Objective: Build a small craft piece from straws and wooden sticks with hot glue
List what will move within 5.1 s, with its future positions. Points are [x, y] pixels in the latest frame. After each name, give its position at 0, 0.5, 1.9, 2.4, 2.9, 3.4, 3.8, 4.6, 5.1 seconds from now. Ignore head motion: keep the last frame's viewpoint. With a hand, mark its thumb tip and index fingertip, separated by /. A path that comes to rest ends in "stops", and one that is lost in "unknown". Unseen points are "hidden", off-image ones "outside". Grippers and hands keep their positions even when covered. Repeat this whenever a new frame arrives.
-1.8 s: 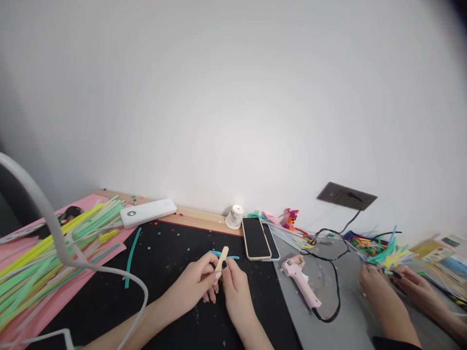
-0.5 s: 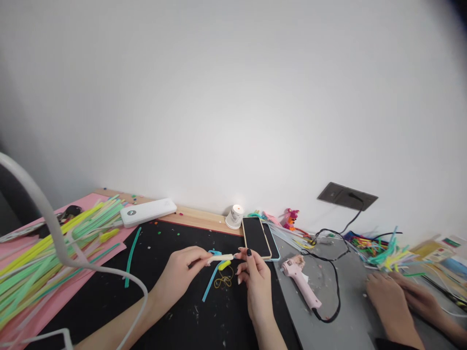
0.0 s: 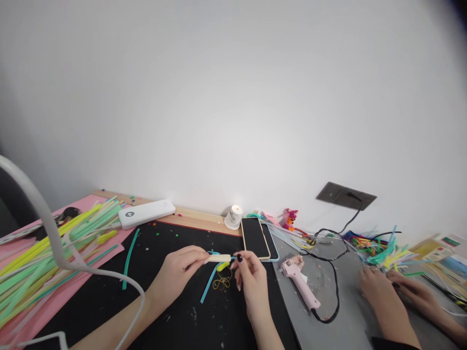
wooden craft stick: [220, 258] [220, 265] [214, 269] [218, 265] [217, 263] [216, 261] [219, 265] [216, 270] [216, 265]
left hand: [204, 258]/[208, 263] [205, 261]/[212, 265] [209, 267]/[212, 276] [209, 265]/[212, 268] [204, 259]/[208, 265] [205, 259]/[208, 267] [206, 261]/[210, 270] [212, 268]/[216, 274] [210, 264]/[216, 268]
right hand: [238, 257]/[235, 260] [224, 271]/[220, 266] [219, 271]/[218, 280] [225, 268]/[223, 270] [228, 269]/[225, 260] [243, 256]/[238, 272] [226, 271]/[223, 259] [220, 270]/[219, 277] [224, 265]/[222, 270]

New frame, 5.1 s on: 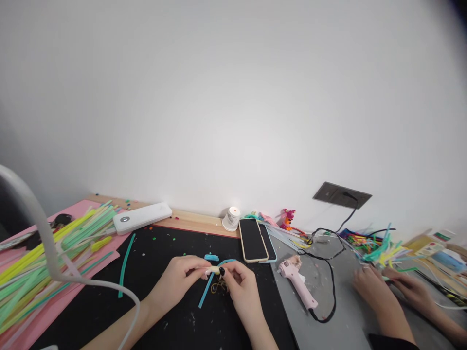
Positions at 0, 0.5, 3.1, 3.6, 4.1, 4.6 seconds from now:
wooden craft stick: [214, 269] [213, 262] [208, 258] stops
pink hot glue gun: [296, 277] [296, 277] hidden [243, 267] stops
left hand: [208, 269]/[214, 273] [211, 262]/[212, 264] [208, 259]/[213, 252] stops

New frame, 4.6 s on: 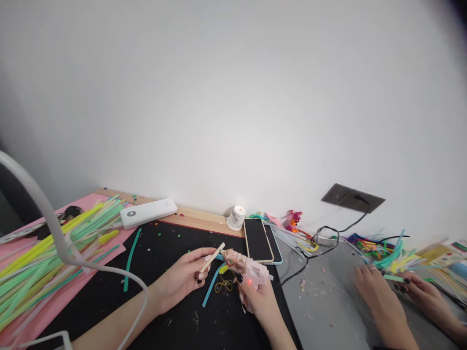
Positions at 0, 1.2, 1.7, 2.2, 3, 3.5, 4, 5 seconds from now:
wooden craft stick: [212, 258] [212, 258] [213, 258] [213, 258] [213, 258] [212, 258] [210, 260] [203, 267]
pink hot glue gun: [248, 268] hidden hidden hidden [249, 267] hidden hidden [314, 300]
left hand: [213, 258]/[218, 252] [213, 260]/[217, 251] [213, 259]/[217, 252] [213, 261]/[218, 252] [213, 262]/[217, 252] [213, 261]/[217, 252] [211, 260]/[215, 254] [191, 274]/[200, 263]

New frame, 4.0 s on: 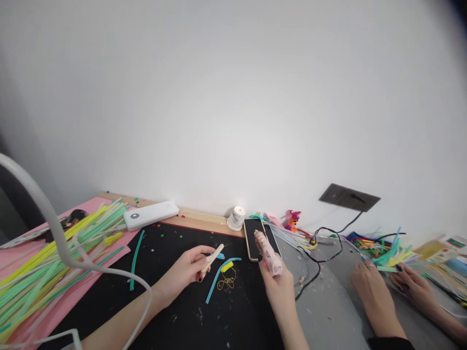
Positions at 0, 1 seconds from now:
wooden craft stick: [212, 259] [205, 266]
left hand: [213, 259]/[217, 254] [194, 273]/[202, 262]

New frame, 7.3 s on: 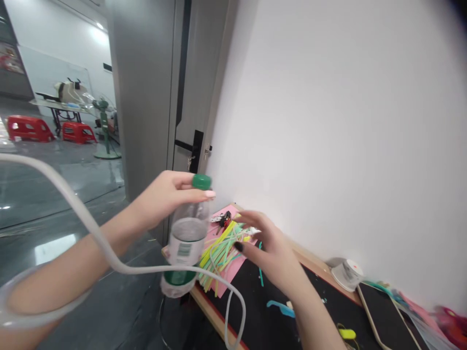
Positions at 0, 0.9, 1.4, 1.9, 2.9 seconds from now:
water bottle with green cap: [187, 238] [322, 272] [343, 298] [355, 312] [398, 347]
right hand: [242, 246]/[240, 222] [322, 259]/[336, 248] [342, 282]/[355, 266] [354, 298]/[365, 270] [394, 337]/[402, 296]

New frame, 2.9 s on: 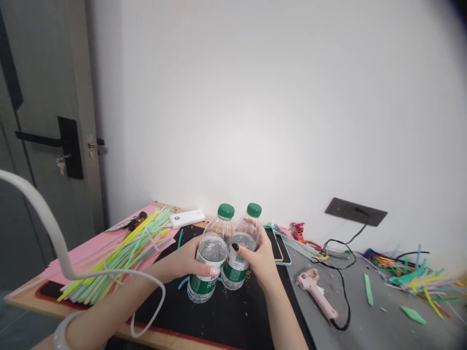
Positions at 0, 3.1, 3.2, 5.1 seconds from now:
water bottle with green cap: [240, 250] [244, 255] [230, 246] hidden
left hand: [219, 275]/[225, 252] [257, 223]/[251, 190] [244, 241]/[246, 216] unknown
right hand: [237, 245]/[247, 220] [248, 262]/[260, 239] [225, 240]/[243, 213] [262, 264]/[262, 271]

